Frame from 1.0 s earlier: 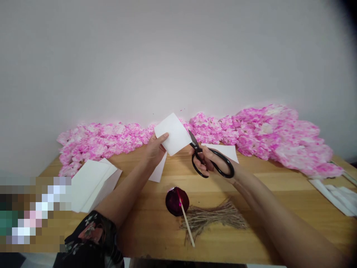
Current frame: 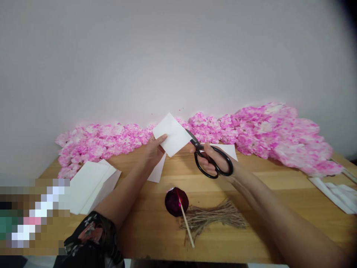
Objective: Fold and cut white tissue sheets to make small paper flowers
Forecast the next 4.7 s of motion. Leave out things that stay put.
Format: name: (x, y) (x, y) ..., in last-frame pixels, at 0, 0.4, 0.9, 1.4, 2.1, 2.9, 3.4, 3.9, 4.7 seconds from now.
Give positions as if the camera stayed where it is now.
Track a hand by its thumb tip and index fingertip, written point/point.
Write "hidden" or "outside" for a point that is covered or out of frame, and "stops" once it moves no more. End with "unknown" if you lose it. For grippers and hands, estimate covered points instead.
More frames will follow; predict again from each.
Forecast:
folded white tissue sheets: (172, 135) (173, 136) (176, 138) (174, 138) (177, 140) (173, 139) (174, 140) (177, 143) (176, 142)
left hand: (168, 134)/(167, 126) (169, 136)/(168, 128) (171, 139)/(170, 130) (171, 139)/(170, 128) (174, 142)/(173, 131) (172, 140)/(171, 130) (175, 142)/(173, 132) (178, 145)/(175, 134) (172, 141)/(173, 137)
right hand: (203, 143)/(191, 152) (204, 145)/(191, 151) (203, 140)/(205, 165) (205, 145)/(199, 160) (205, 143)/(195, 153) (201, 148)/(189, 147) (203, 151)/(187, 152) (202, 148)/(198, 161) (200, 150)/(193, 155)

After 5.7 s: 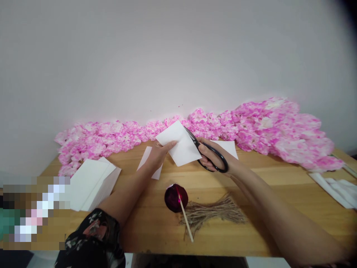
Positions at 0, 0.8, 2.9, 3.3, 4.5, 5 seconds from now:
black scissors: (206, 151) hidden hidden (283, 169) stops
folded white tissue sheets: (179, 144) (181, 146) (179, 142) (181, 139) (182, 147) (187, 147)
left hand: (176, 142)/(175, 136) (179, 145)/(179, 140) (176, 142)/(176, 135) (180, 140)/(179, 133) (180, 152)/(171, 126) (178, 145)/(177, 142)

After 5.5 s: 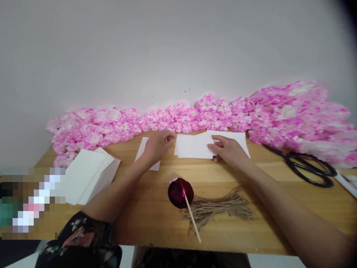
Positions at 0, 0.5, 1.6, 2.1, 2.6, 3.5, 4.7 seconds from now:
left hand: (173, 140)/(174, 141) (179, 155)/(175, 158) (176, 152)/(175, 156) (171, 141)/(170, 132) unknown
right hand: (208, 144)/(207, 138) (214, 144)/(207, 136) (211, 144)/(209, 131) (206, 147)/(205, 125) (207, 147)/(200, 135) (205, 147)/(207, 154) (205, 147)/(206, 153)

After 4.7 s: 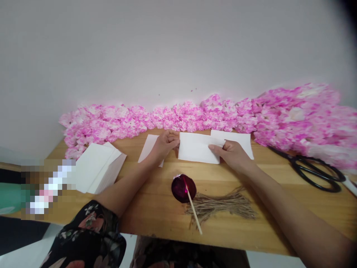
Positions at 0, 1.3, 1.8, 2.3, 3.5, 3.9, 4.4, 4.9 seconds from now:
folded white tissue sheets: (198, 147) (199, 147) (199, 148) (198, 148) (196, 150) (197, 149) (198, 145) (192, 141)
left hand: (180, 141)/(178, 137) (181, 142)/(181, 141) (182, 141)/(179, 138) (181, 142)/(180, 142) (183, 144)/(177, 145) (183, 145)/(179, 144) (183, 142)/(179, 124) (178, 139)/(177, 140)
right hand: (209, 146)/(210, 152) (209, 145)/(209, 151) (209, 146)/(208, 151) (208, 147)/(208, 152) (214, 148)/(205, 141) (210, 147)/(212, 149) unknown

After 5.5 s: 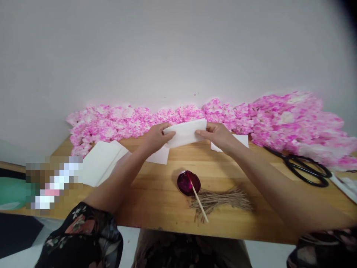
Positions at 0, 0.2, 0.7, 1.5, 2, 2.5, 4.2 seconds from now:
folded white tissue sheets: (185, 132) (172, 134) (159, 145) (166, 141) (191, 140) (190, 142) (168, 147)
small white tissue stack: (159, 154) (159, 154) (159, 154) (164, 141) (192, 142) (192, 143) (169, 148)
left hand: (174, 134)/(170, 137) (162, 136)/(160, 140) (152, 151)/(144, 161) (157, 147)/(144, 129) (183, 140)/(180, 139) (188, 142)/(184, 137) (163, 143)/(157, 129)
right hand: (196, 133)/(195, 133) (180, 128)/(183, 130) (159, 134)/(162, 135) (173, 133)/(172, 131) (198, 140)/(196, 133) (195, 142)/(194, 131) (236, 136)/(230, 134)

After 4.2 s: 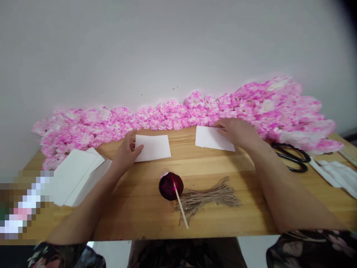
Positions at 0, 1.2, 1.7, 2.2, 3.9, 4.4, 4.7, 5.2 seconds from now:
wide white tissue stack: (215, 138) (204, 144) (205, 143) (205, 143) (205, 143) (205, 143) (203, 141) (198, 147)
smartphone: (25, 207) (25, 207) (29, 204) (31, 202) hidden hidden (24, 210) (24, 210)
left hand: (144, 145)/(137, 130) (70, 201)/(35, 198) unknown
right hand: (219, 129)/(214, 128) (207, 138)/(205, 137) (207, 137)/(204, 137) (207, 137)/(204, 137) (207, 137)/(205, 137) (208, 137)/(204, 137) (208, 136)/(204, 133) (204, 140)/(193, 130)

